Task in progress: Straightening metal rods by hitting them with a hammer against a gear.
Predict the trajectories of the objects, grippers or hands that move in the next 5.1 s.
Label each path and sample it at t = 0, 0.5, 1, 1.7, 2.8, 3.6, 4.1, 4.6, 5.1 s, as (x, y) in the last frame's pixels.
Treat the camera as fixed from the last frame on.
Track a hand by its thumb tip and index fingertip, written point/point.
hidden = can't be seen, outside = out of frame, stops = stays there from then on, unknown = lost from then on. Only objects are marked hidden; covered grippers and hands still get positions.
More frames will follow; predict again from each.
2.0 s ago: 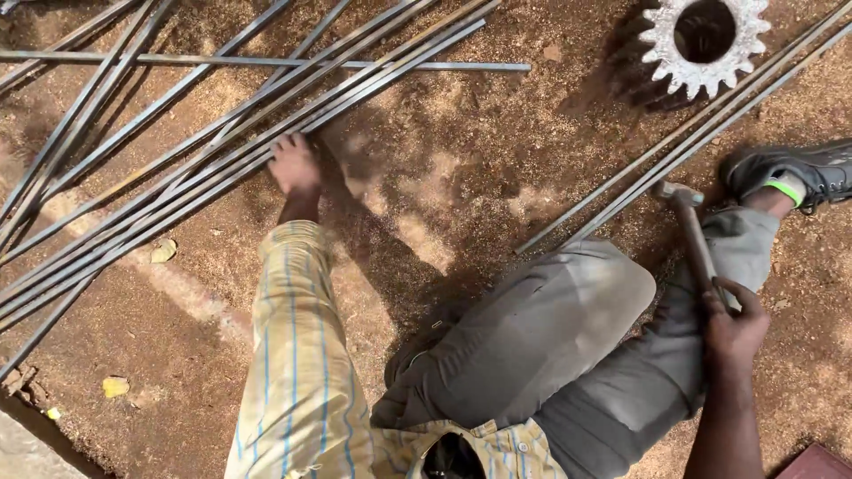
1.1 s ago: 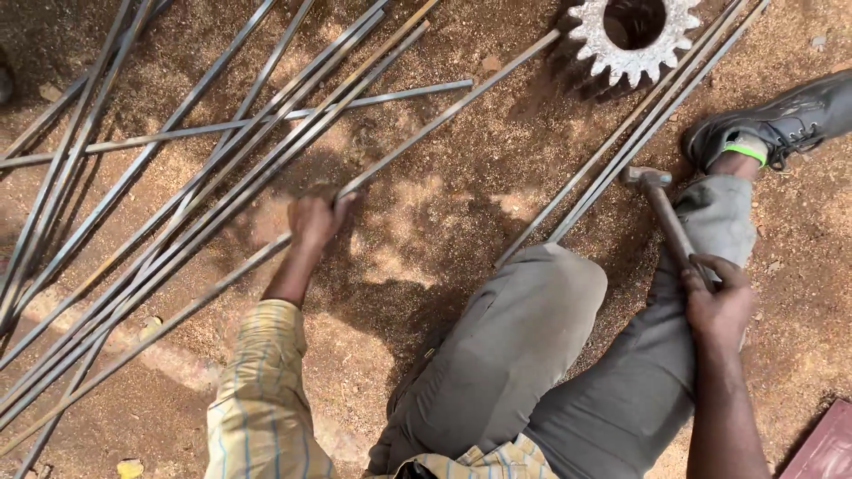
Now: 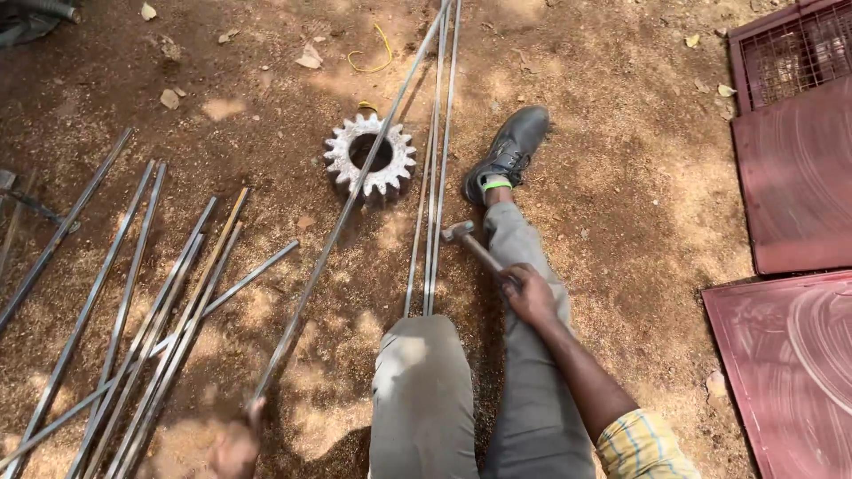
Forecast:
metal hammer: (482, 253) (478, 248) (455, 270) (452, 269) (469, 296) (489, 144) (451, 131) (441, 149) (430, 198)
long square metal rod: (354, 197) (391, 121) (360, 238) (537, 222) (350, 266) (366, 246) stops
left hand: (240, 418)/(230, 404) (340, 303)/(336, 290) (343, 356)/(352, 359) (526, 225)/(552, 231) (311, 443)/(313, 439) (363, 279)/(363, 281) (362, 314)/(350, 316) (351, 352)/(347, 352) (347, 396)/(346, 392)
right hand: (505, 286)/(501, 273) (500, 283)/(497, 270) (477, 300)/(473, 287) (476, 309)/(473, 309) (478, 304)/(462, 323) (470, 193)/(459, 175) (459, 145)/(441, 141) (447, 178)/(441, 188) (445, 233)/(452, 235)

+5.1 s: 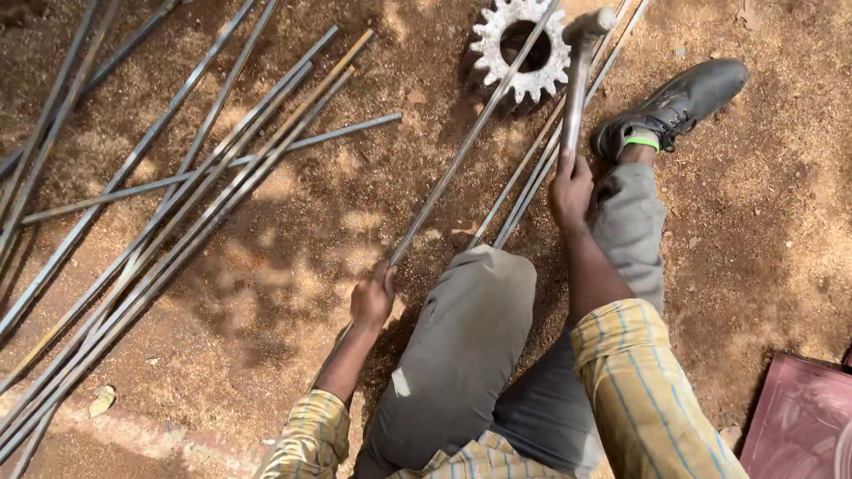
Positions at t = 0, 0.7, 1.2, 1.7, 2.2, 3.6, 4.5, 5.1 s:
metal hammer: (575, 93) (554, 108) (558, 88) (556, 74) (548, 111) (596, 46) (704, 10) (546, 108)
long square metal rod: (477, 126) (492, 137) (727, 149) (653, 107) (479, 120) (486, 84) (481, 98) (484, 71)
left hand: (391, 263)/(390, 258) (460, 210)/(465, 220) (705, 51)/(747, 74) (646, 86)/(660, 132) (397, 271)/(394, 276) (403, 230)/(404, 232) (342, 357)/(349, 358) (379, 282)/(385, 273)
right hand: (569, 146)/(573, 150) (560, 157)/(563, 160) (557, 150)/(555, 165) (560, 151)/(560, 169) (556, 160)/(562, 164) (591, 99)/(573, 114) (710, 21)/(659, 31) (557, 158)/(557, 164)

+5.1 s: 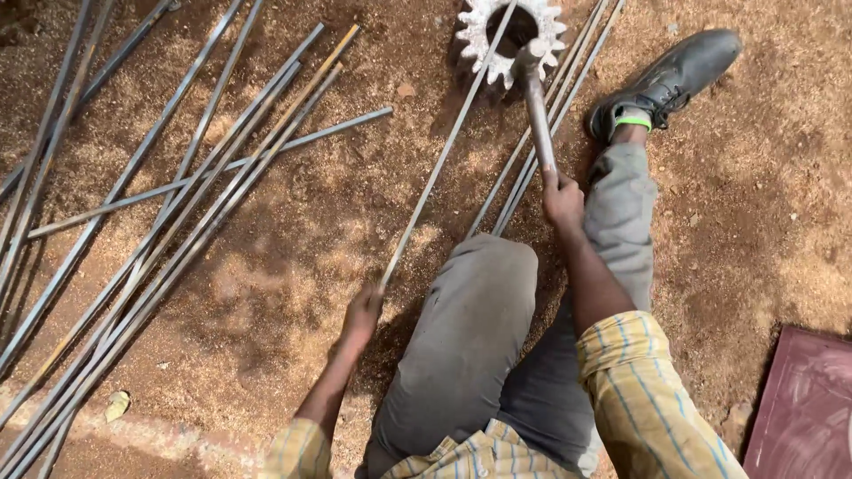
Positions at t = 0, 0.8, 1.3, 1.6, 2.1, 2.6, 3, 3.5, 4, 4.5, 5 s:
metal hammer: (539, 117) (526, 116) (526, 120) (534, 117) (534, 129) (530, 121) (568, 111) (630, 45) (587, 129) (540, 179) (508, 159)
long square metal rod: (477, 82) (557, 82) (836, 114) outside (489, 73) (470, 91) (482, 76) (457, 118) (479, 73) (480, 67) (744, 95)
left hand: (377, 295)/(382, 285) (540, 170)/(550, 182) (775, 64)/outside (784, 74)/outside (417, 257)/(411, 255) (417, 205)/(421, 203) (392, 266)/(398, 262) (342, 357)/(343, 349) (396, 262)/(397, 263) (405, 230)/(415, 236) (723, 201)/(773, 86)
right hand: (551, 168)/(552, 173) (538, 173)/(544, 179) (539, 191)/(538, 174) (547, 187)/(544, 183) (546, 173)/(542, 188) (543, 170)/(541, 187) (578, 168)/(553, 187) (602, 88)/(584, 80) (581, 188)/(558, 208) (541, 219)/(523, 237) (520, 226)/(507, 237)

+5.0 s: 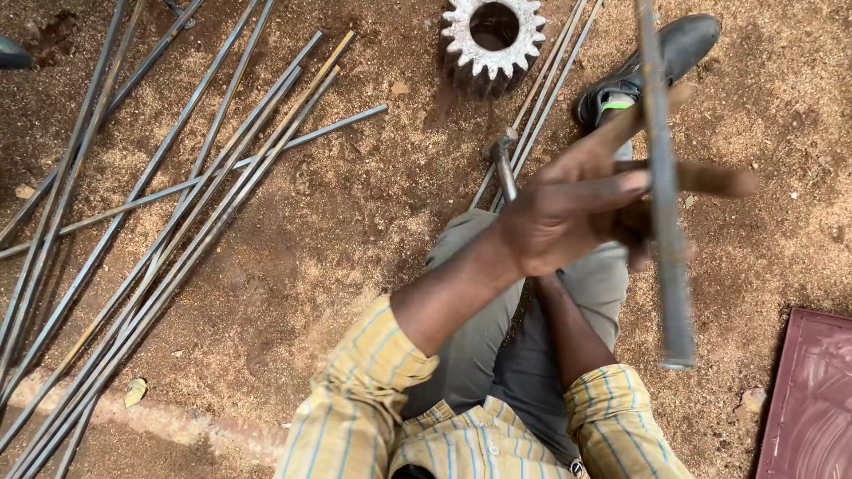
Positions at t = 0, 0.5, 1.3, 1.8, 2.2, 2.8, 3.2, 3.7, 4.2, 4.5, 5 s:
metal hammer: (505, 170) (508, 175) (512, 189) (531, 186) (660, 55) (593, 35) (537, 70) (579, 175) outside outside (827, 123)
long square metal rod: (652, 80) (782, 49) (465, 94) (473, 86) (464, 108) (455, 138) (463, 133) (496, 56) outside outside (543, 3)
left hand: (640, 174)/(686, 71) (759, 67)/(804, 86) (388, 311)/(383, 303) (446, 176)/(443, 164) (417, 238)/(416, 231) (366, 346)/(368, 341) (345, 395)/(355, 396) (421, 239)/(414, 218) (440, 195)/(440, 183) (427, 226)/(427, 210) (391, 283)/(387, 265)
right hand: (520, 234)/(508, 246) (534, 258)/(519, 264) (524, 243)/(517, 246) (542, 235)/(529, 248) (634, 114)/(615, 106) (591, 61)/(580, 68) (546, 120)/(551, 119) (572, 217)/(555, 237) outside/(816, 246) outside (785, 143)/(760, 164)

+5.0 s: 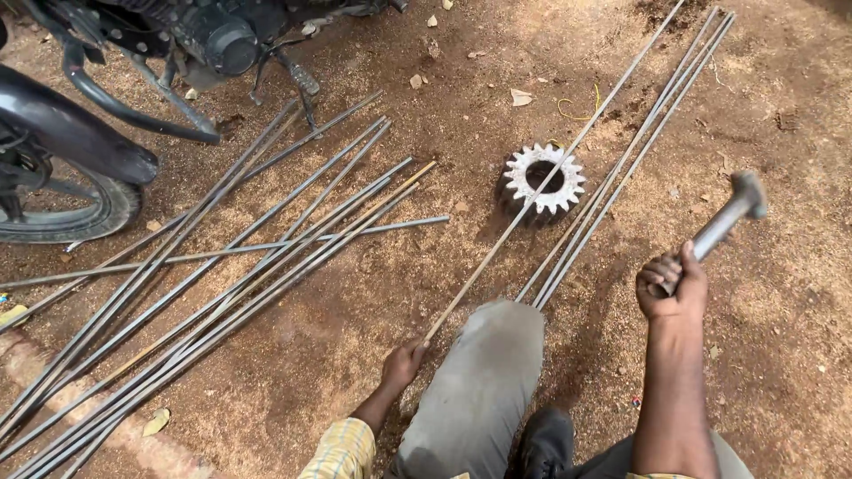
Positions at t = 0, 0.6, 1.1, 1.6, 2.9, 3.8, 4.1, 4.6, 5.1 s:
metal hammer: (712, 233) (598, 296) (607, 276) (609, 281) (613, 287) (620, 279) (618, 278) (619, 275) (626, 284)
long square metal rod: (552, 173) (539, 168) (543, 163) (549, 143) (563, 143) (562, 143) (559, 144) (576, 141) (691, 129)
left hand: (426, 341)/(425, 333) (400, 344)/(398, 346) (420, 311)/(414, 324) (436, 280)/(426, 292) (443, 283)/(438, 287) (442, 286)/(437, 290) (443, 286)/(437, 291) (477, 261)/(488, 271) (644, 239)/(675, 220)
right hand: (695, 246)/(682, 255) (605, 281)/(607, 288) (599, 266)/(598, 269) (601, 267)/(605, 276) (614, 290)/(615, 281) (648, 265)/(637, 270) (647, 265)/(634, 269) (646, 264)/(641, 266) (647, 262)/(633, 266)

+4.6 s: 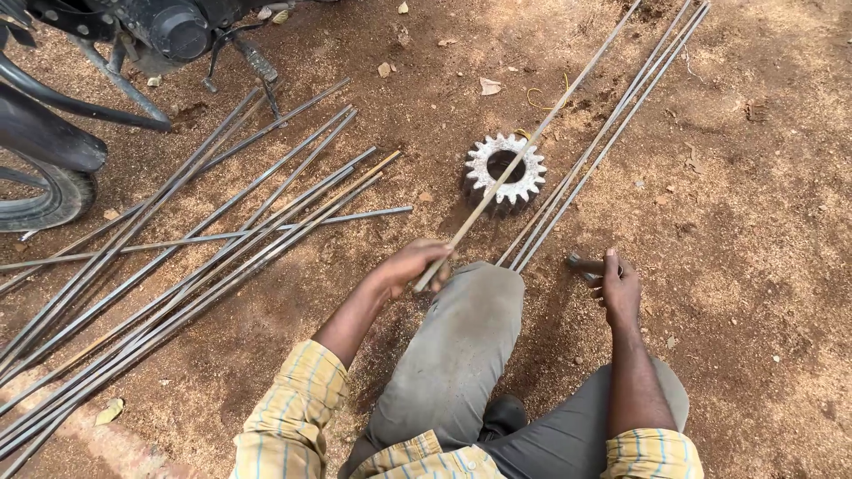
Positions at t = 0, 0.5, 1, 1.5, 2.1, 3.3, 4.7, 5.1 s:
long square metal rod: (539, 130) (624, 102) (648, 108) (647, 106) (650, 111) (679, 109) (644, 105) (639, 104)
left hand: (445, 248)/(455, 259) (584, 210)/(615, 193) (633, 222)/(664, 186) (633, 223)/(662, 190) (639, 226)/(668, 194) (686, 177)/(731, 173) (625, 212)/(663, 192) (618, 214)/(656, 195)

